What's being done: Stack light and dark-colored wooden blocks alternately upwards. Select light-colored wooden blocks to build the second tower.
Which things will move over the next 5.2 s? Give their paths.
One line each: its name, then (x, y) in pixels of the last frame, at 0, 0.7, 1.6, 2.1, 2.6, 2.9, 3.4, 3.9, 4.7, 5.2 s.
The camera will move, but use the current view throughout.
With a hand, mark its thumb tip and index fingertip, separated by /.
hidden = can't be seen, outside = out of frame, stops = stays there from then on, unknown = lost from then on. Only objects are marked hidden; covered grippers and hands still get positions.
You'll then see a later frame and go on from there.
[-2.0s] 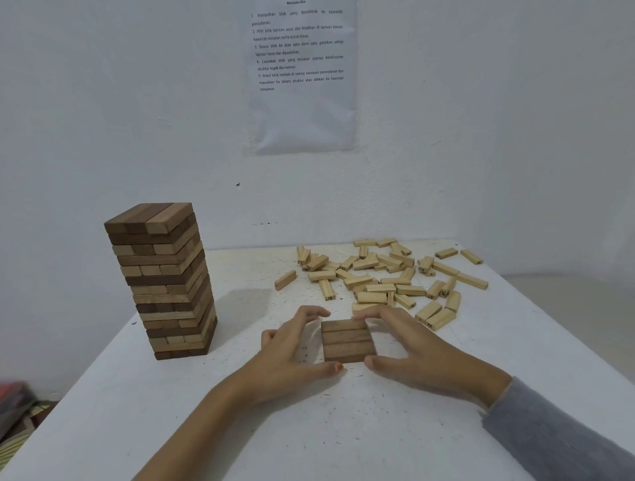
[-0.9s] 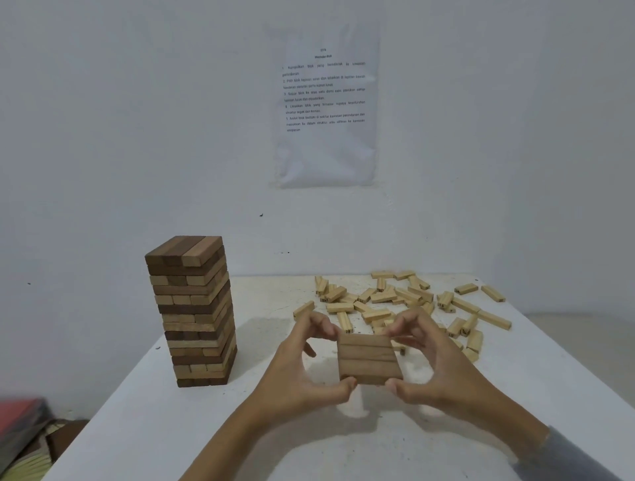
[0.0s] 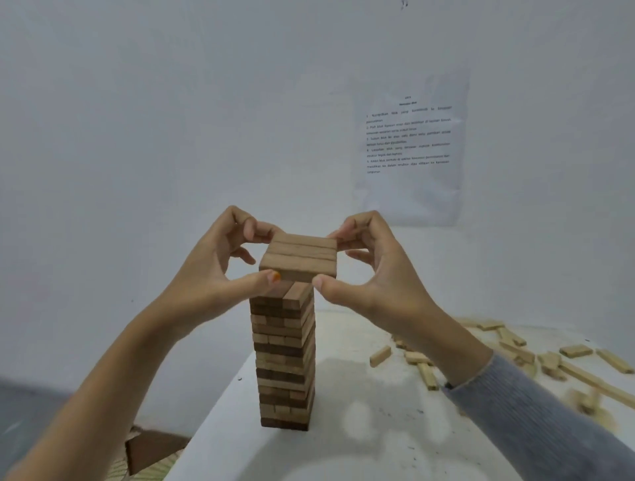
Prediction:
row of three brown wooden blocks: (300, 256) (281, 278) (279, 282) (278, 281) (278, 280) (283, 282) (283, 282) (283, 282) hidden hidden
pile of light wooden blocks: (521, 357) (521, 357) (521, 357) (521, 357) (521, 357) (521, 357) (521, 357) (521, 357) (499, 383) (499, 383)
left hand: (278, 272)/(255, 242) (260, 289)/(252, 269) (257, 264)/(257, 249) (237, 247)/(268, 266) (249, 252)/(285, 269) (229, 244)/(254, 255) (245, 183)/(289, 180) (469, 314)/(491, 315) (452, 342)/(409, 317) (459, 326)/(436, 311)
right hand: (311, 286)/(333, 237) (283, 294)/(303, 261) (296, 278)/(310, 252) (313, 251)/(328, 261) (312, 251)/(325, 259) (327, 225)/(320, 250) (392, 223)/(351, 226) (557, 318)/(533, 312) (562, 351)/(570, 336) (502, 324)/(494, 314)

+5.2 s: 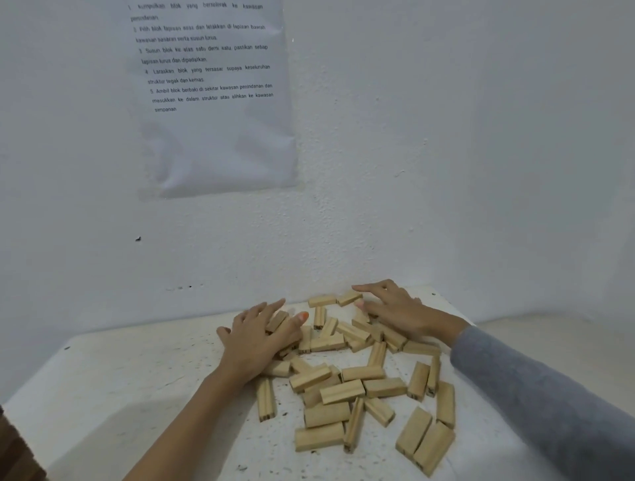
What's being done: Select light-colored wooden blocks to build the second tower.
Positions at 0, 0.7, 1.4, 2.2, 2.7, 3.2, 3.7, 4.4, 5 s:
pile of light wooden blocks: (352, 372) (349, 373) (369, 400) outside outside outside stops
light wooden block: hidden hidden hidden hidden hidden hidden (498, 432) (486, 476) outside
light wooden block: hidden hidden hidden hidden hidden hidden hidden (569, 432) outside
light wooden block: hidden hidden hidden hidden hidden (583, 443) (605, 419) (597, 411) outside
left hand: (301, 318)/(286, 296) (297, 296)/(303, 292) (339, 365)/(325, 330) (361, 408)/(373, 379) (388, 449)/(383, 403) (478, 439)/(493, 399) (490, 423)/(497, 426) (474, 465)/(482, 428) outside
right hand: (356, 298)/(350, 286) (324, 296)/(318, 298) (372, 322)/(353, 326) (466, 364)/(425, 394) (530, 405)/(486, 413) (536, 449)/(519, 430) (577, 398)/(572, 420) (544, 422)/(550, 398) outside

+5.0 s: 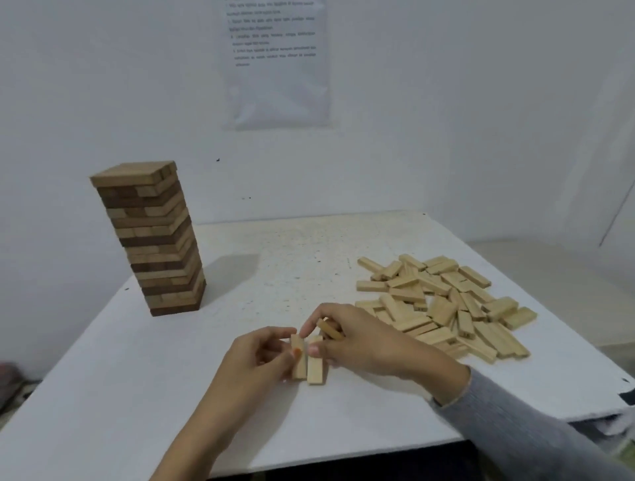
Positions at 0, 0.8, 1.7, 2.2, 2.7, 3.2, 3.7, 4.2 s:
light wooden block: (299, 358) (295, 360) (296, 356) (281, 329) (271, 283) (271, 280) (270, 279) hidden
light wooden block: (316, 364) (309, 370) (308, 358) (290, 330) (278, 284) (277, 281) (277, 280) hidden
light wooden block: (329, 328) (329, 374) (323, 355) (300, 327) (286, 282) (285, 279) (284, 278) hidden
left hand: (295, 347)/(303, 330) (300, 386)/(313, 382) (305, 398)/(314, 388) (283, 354)/(292, 357) (274, 295)/(278, 300) (275, 292)/(280, 295) (273, 289)/(278, 289) (324, 267)/(326, 273)
right hand: (305, 346)/(301, 336) (311, 341)/(318, 336) (318, 385)/(316, 387) (294, 354)/(293, 360) (277, 293)/(275, 296) (280, 291)/(276, 291) (280, 292)/(278, 290) (327, 266)/(323, 265)

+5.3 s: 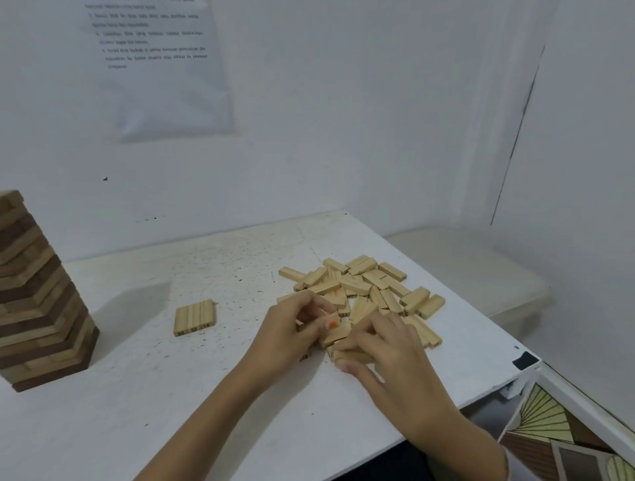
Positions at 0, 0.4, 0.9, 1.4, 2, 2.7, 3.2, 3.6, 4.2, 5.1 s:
light wooden block: (334, 332) (338, 303) (346, 307) (296, 335) (218, 398) (225, 406) (232, 400) (241, 396) (226, 403) (228, 401)
light wooden block: hidden hidden (390, 297) (339, 295) (236, 392) (231, 390) (230, 385) (237, 382) (224, 388) (226, 386)
light wooden block: hidden hidden hidden (368, 285) (265, 353) (239, 376) (228, 372) (235, 369) (222, 374) (221, 373)
left hand: (332, 318)/(336, 312) (340, 282)/(351, 276) (353, 284)/(360, 278) (293, 319)/(303, 304) (209, 377)/(222, 363) (222, 396)/(216, 366) (210, 428)/(183, 352) (221, 429)/(210, 405) (204, 435)/(192, 353) (205, 424)/(197, 350)
right hand: (337, 358)/(335, 356) (396, 293)/(382, 282) (383, 312)/(385, 281) (330, 296)/(329, 274) (259, 347)/(247, 326) (227, 411)/(222, 338) (245, 387)/(267, 350) (256, 384)/(276, 374) (240, 396)/(228, 354) (238, 408)/(230, 377)

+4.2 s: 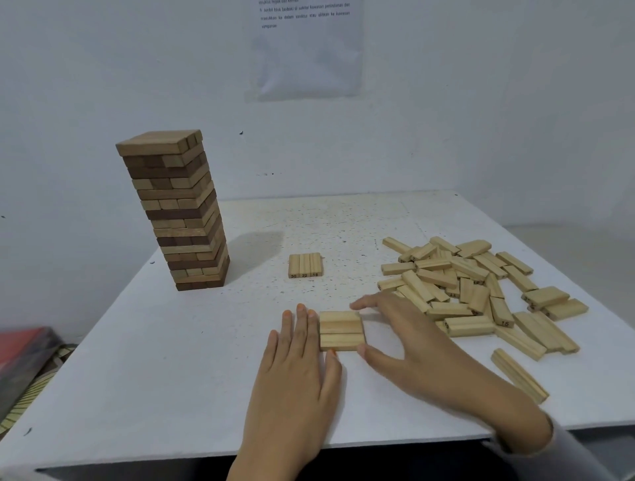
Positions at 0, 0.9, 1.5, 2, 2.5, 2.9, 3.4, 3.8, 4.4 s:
light wooden block: (341, 342) (342, 341) (302, 239) (301, 255) (304, 265) stops
light wooden block: (340, 328) (341, 328) (303, 231) (302, 247) (302, 257) stops
light wooden block: (339, 316) (337, 315) (303, 223) (301, 240) (302, 250) stops
left hand: (329, 360)/(312, 292) (329, 352)/(315, 292) (292, 238)/(287, 215) (275, 233)/(299, 240) (279, 234)/(286, 242) (281, 251)/(282, 249) (281, 254)/(281, 246) (275, 265)/(278, 250) (284, 266)/(285, 249)
right hand: (353, 340)/(345, 300) (348, 350)/(343, 322) (306, 251)/(309, 231) (304, 266)/(305, 249) (309, 274)/(307, 257) (311, 264)/(305, 235) (313, 270)/(311, 261) (307, 268)/(309, 258) (316, 270)/(326, 243)

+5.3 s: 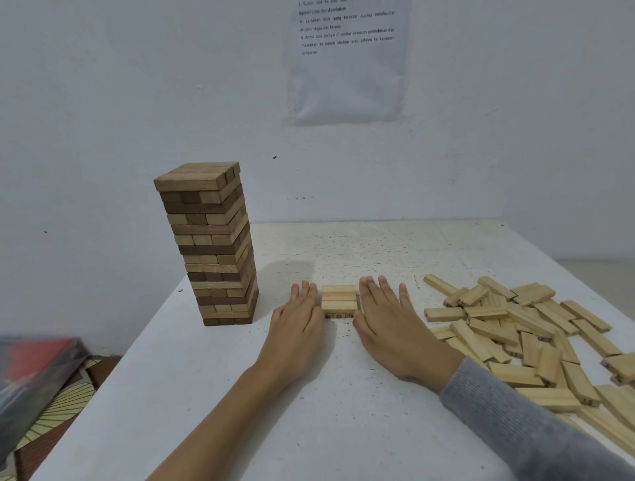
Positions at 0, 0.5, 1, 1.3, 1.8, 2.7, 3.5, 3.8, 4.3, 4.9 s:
light wooden block: hidden hidden hidden hidden (511, 377) (585, 334) (376, 351) (362, 364) (364, 364) (367, 361)
light wooden block: hidden hidden hidden hidden hidden outside (411, 358) (385, 362) stops
light wooden block: (548, 399) (548, 399) (548, 399) (548, 403) (565, 400) hidden (432, 328) (422, 336) (407, 348) (398, 357)
left hand: (316, 301)/(313, 278) (392, 299)/(397, 271) (530, 374)/(539, 367) (524, 384)/(532, 368) (516, 380)/(532, 358) (591, 338)/(612, 317) (373, 345)/(388, 328) (365, 355)/(368, 341) (369, 384)/(368, 329) (379, 389)/(370, 324)
right hand: (356, 306)/(364, 273) (439, 288)/(420, 290) (559, 395)/(549, 375) (544, 409)/(547, 390) (567, 405)/(538, 376) (615, 354)/(604, 347) (394, 327)/(393, 328) (367, 339)/(374, 338) (392, 328)/(375, 315) (388, 364)/(375, 318)

